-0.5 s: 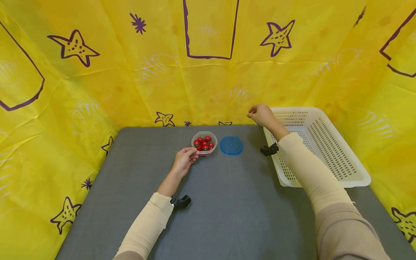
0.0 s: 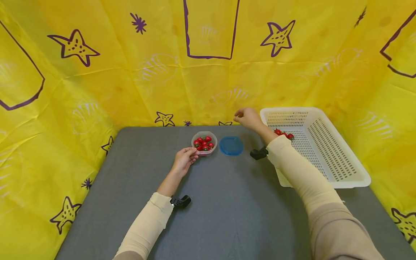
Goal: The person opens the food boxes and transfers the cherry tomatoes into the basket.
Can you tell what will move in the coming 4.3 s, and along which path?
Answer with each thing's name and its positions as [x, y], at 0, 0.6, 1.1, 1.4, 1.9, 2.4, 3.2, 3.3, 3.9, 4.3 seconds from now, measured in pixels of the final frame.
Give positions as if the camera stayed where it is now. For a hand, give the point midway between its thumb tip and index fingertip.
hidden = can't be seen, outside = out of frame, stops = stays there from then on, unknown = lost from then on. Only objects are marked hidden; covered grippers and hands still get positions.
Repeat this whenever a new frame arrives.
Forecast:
small red cherry tomato: [196, 144] [196, 144] [196, 144] [196, 144] [197, 143] [199, 141] [224, 124] [229, 121] [256, 111] [269, 115]
right hand: [232, 117] [210, 129] [197, 141] [193, 144] [192, 144] [194, 142] [219, 127] [223, 124] [252, 113] [265, 117]

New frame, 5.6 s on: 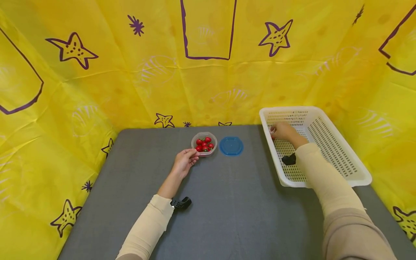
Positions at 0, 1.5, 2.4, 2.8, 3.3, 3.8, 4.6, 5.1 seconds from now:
red cherry tomato with green stem: [204, 145] [204, 145] hidden hidden hidden [206, 140] [219, 125] [233, 115]
right hand: [270, 133] [207, 137] [200, 150] [201, 149] [201, 150] [203, 146] [213, 130] [228, 119]

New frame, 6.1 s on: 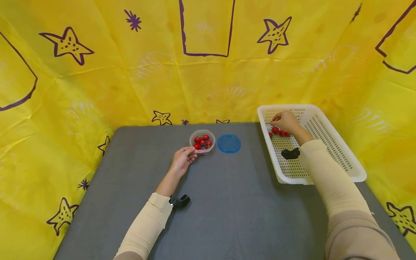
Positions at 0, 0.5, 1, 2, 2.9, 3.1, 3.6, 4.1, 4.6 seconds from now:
red cherry tomato with green stem: [276, 118] [277, 130] [277, 134] [277, 140] stops
right hand: [270, 122] [274, 134] [273, 139] [261, 113] [220, 122] [211, 126] [197, 136] [192, 140] [192, 140]

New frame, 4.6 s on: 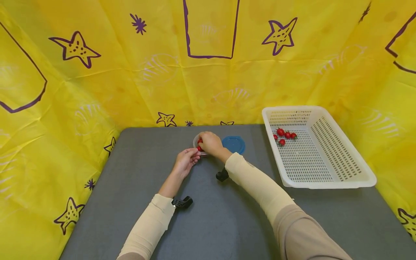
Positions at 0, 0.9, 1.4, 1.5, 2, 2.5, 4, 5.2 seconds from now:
red cherry tomato with green stem: [200, 142] [207, 130] [214, 122] [216, 121] [232, 111] [251, 108] [289, 135] [290, 142]
right hand: [196, 141] [201, 133] [208, 125] [211, 124] [227, 114] [247, 109] [288, 135] [285, 126]

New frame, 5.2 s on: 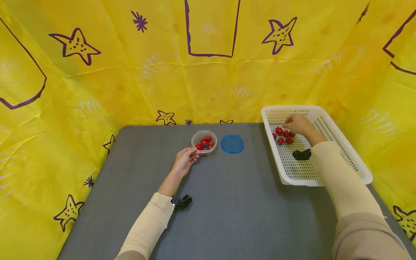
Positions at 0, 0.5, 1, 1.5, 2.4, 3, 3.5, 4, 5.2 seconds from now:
oval red cherry tomato: [208, 139] [208, 139] [208, 139] [208, 139] [203, 141] [200, 143] [200, 143] [200, 141] [216, 123]
right hand: [284, 125] [260, 114] [234, 118] [216, 127] [197, 144] [194, 148] [194, 148] [194, 145] [211, 126]

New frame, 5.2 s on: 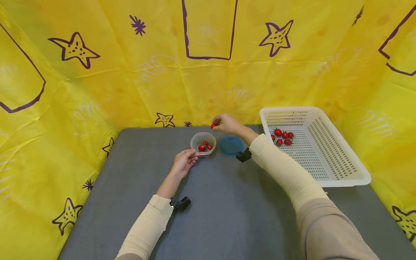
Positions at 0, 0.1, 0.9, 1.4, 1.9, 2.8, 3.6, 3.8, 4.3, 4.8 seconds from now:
oval red cherry tomato: [214, 125] [217, 123] [239, 116] [258, 113] [276, 117] [298, 136] [298, 139] [298, 139] [298, 139] hidden
right hand: [210, 128] [212, 126] [235, 119] [255, 116] [273, 120] [296, 138] [297, 134] [294, 128] [270, 118] [240, 118]

